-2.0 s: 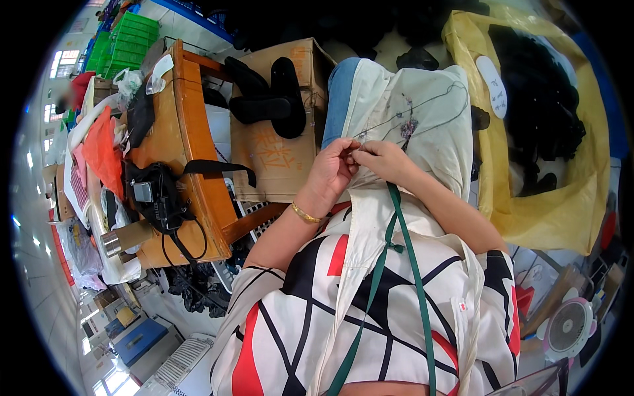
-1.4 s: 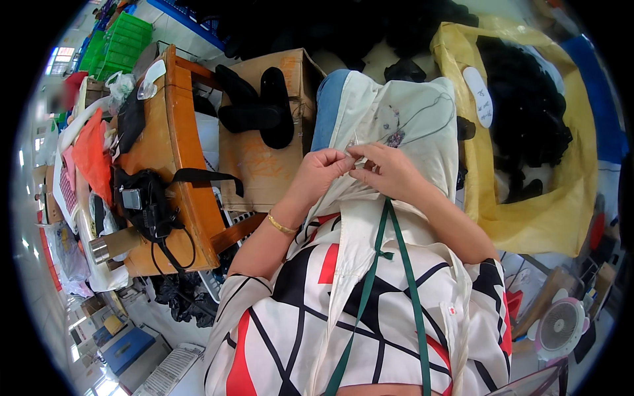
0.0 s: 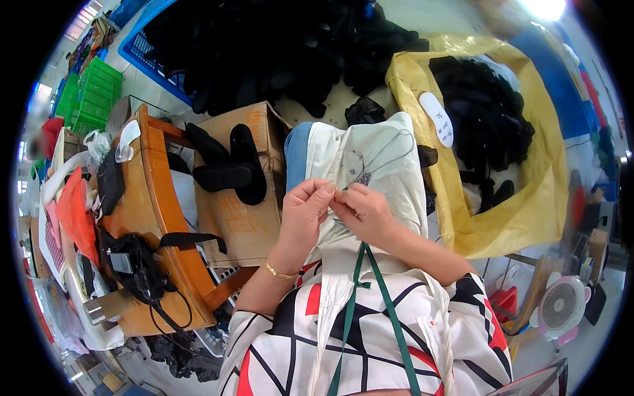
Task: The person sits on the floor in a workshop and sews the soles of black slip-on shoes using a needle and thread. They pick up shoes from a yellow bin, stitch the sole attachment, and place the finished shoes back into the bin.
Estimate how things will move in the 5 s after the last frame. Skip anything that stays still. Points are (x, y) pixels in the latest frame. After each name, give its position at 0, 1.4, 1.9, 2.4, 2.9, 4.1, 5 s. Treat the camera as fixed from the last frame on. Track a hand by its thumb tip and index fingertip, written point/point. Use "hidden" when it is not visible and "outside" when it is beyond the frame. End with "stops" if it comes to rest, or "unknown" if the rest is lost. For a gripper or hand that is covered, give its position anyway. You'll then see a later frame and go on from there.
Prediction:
needle with black thread: (342, 191) (342, 192) (323, 184) (375, 149) hidden (323, 87) hidden
left hand: (328, 187)/(332, 195) (327, 199)/(310, 191) (290, 186)/(280, 185) (209, 190)/(204, 188) (212, 175)/(205, 168) (320, 83)/(323, 88) (303, 115)/(303, 116)
right hand: (335, 206)/(339, 203) (352, 186)/(357, 191) (396, 151)/(386, 159) (553, 92)/(548, 96) (526, 71)/(517, 71) (419, 54)/(418, 60) (411, 18)/(415, 21)

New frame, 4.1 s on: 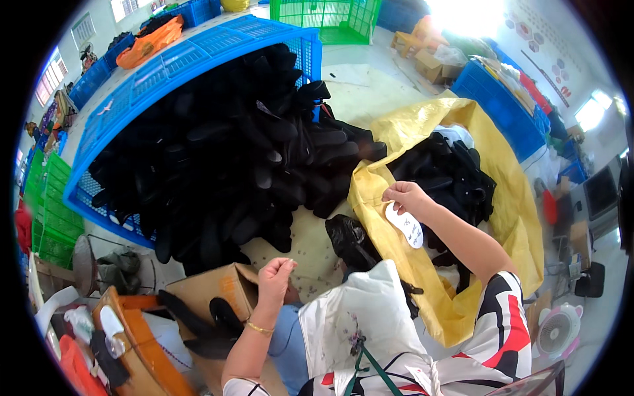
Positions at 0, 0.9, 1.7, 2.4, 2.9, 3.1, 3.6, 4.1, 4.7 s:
needle with black thread: (294, 263) hidden hidden hidden (280, 292) (282, 318) (294, 333) (295, 325) (319, 370)
black slip-on shoe: hidden hidden hidden (372, 132) (337, 285) (331, 304) (331, 312) (405, 321) (350, 347)
left hand: (290, 260)/(294, 264) (271, 261)/(272, 263) (269, 251)/(271, 251) (264, 270)/(266, 272) (283, 296)/(288, 298) (280, 323)/(288, 324) (288, 335)/(297, 337) (331, 332)/(330, 331) (319, 368)/(318, 368)
right hand: (386, 193)/(385, 198) (358, 109)/(362, 110) (334, 121)/(337, 121) (387, 132)/(381, 128) (388, 303)/(375, 298) (382, 325)/(370, 324) (383, 334)/(370, 334) (424, 358)/(421, 352) (365, 387)/(363, 378)

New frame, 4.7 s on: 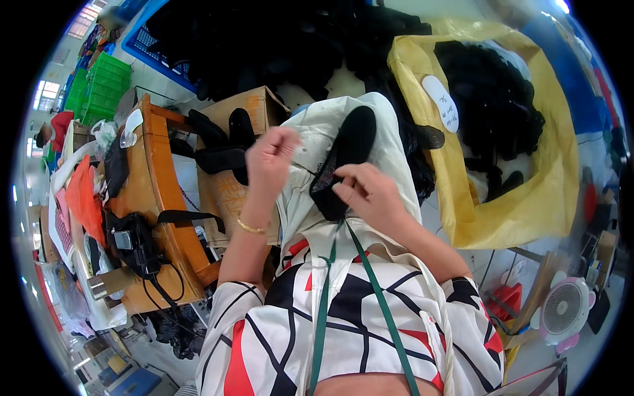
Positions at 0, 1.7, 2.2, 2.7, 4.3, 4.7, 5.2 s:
needle with black thread: (295, 142) hidden hidden hidden hidden hidden (331, 127)
black slip-on shoe: (345, 160) (351, 146) stops
left hand: (295, 137)/(295, 140) (277, 171)/(278, 174) (294, 155)/(292, 157) (313, 163)/(313, 156) (316, 168)/(320, 157) (316, 170)/(321, 160) (331, 134)/(332, 131)
right hand: (341, 191)/(340, 173) (571, 177)/(565, 178) (507, 179)/(510, 174) (414, 170)/(414, 166) (384, 127)/(389, 132) (385, 128)/(386, 134) (421, 100)/(416, 100)

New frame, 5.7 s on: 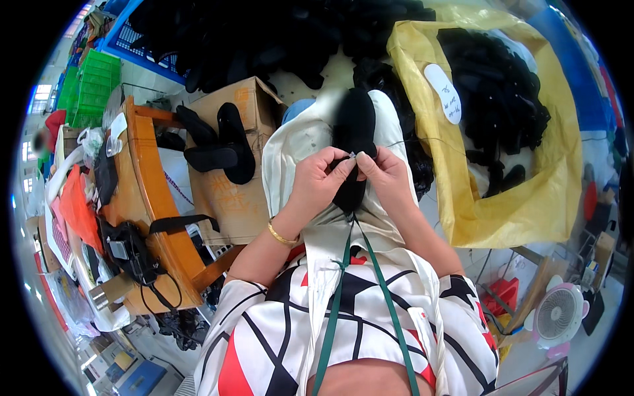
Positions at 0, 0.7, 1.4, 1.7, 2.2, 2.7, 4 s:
needle with black thread: (381, 148) (385, 163) (349, 179) (360, 170) (365, 179) (383, 181) (376, 197)
small black fabric bow: (350, 161) (334, 175) (337, 172) (342, 200) (344, 195) (342, 209) (342, 221)
left hand: (351, 163)/(350, 161) (338, 176)/(341, 170) (338, 175)/(344, 174) (341, 199)/(342, 197) (334, 195)/(339, 189) (333, 213)/(339, 203) (337, 225)/(342, 213)
right hand: (361, 156)/(358, 158) (385, 172)/(375, 188) (354, 192)/(358, 182) (352, 191)/(353, 188) (360, 195)/(358, 189) (369, 211)/(363, 193) (356, 221)/(351, 219)

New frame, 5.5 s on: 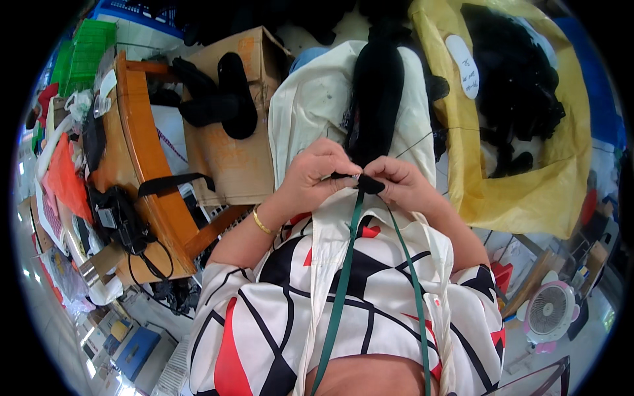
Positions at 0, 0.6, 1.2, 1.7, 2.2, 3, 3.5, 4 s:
needle with black thread: (398, 155) (408, 155) (371, 184) (480, 127) (488, 159) (501, 167) (425, 158) (395, 163)
black slip-on shoe: (375, 103) (375, 103) (375, 103) (375, 103) (375, 103) (403, 128) (400, 127) (363, 120)
small black fabric bow: (358, 180) (357, 178) (355, 173) (334, 137) (345, 116) (347, 128) (369, 156) (356, 153)
left hand: (351, 185)/(357, 173) (351, 186)/(355, 177) (360, 176)/(363, 164) (333, 142)/(335, 135) (354, 113)/(356, 107) (358, 133)/(358, 133) (372, 156)/(369, 154) (370, 133)/(365, 131)
right hand: (372, 185)/(364, 182) (362, 179)/(352, 164) (363, 195)/(367, 194) (605, 173)/(604, 180) (595, 238)/(591, 239) (550, 191)/(546, 191) (464, 141)/(457, 137) (403, 104)/(394, 113)

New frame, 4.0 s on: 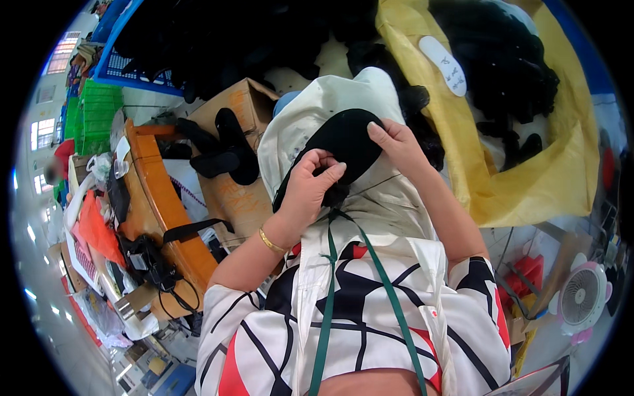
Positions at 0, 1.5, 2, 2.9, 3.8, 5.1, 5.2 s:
needle with black thread: (376, 184) (345, 160) (345, 159) (344, 133) hidden (482, 187) (482, 188)
black slip-on shoe: (332, 153) (324, 151) (323, 150) (316, 160) (334, 149) stops
left hand: (341, 163)/(338, 162) (334, 156)/(335, 159) (330, 155)/(333, 159) (345, 168)/(346, 168) (346, 176)/(338, 168) (334, 184)/(331, 176) (339, 182)/(336, 175)
right hand: (370, 126)/(367, 137) (351, 166)/(351, 167) (351, 166)/(351, 163) (339, 149)/(336, 143) unknown

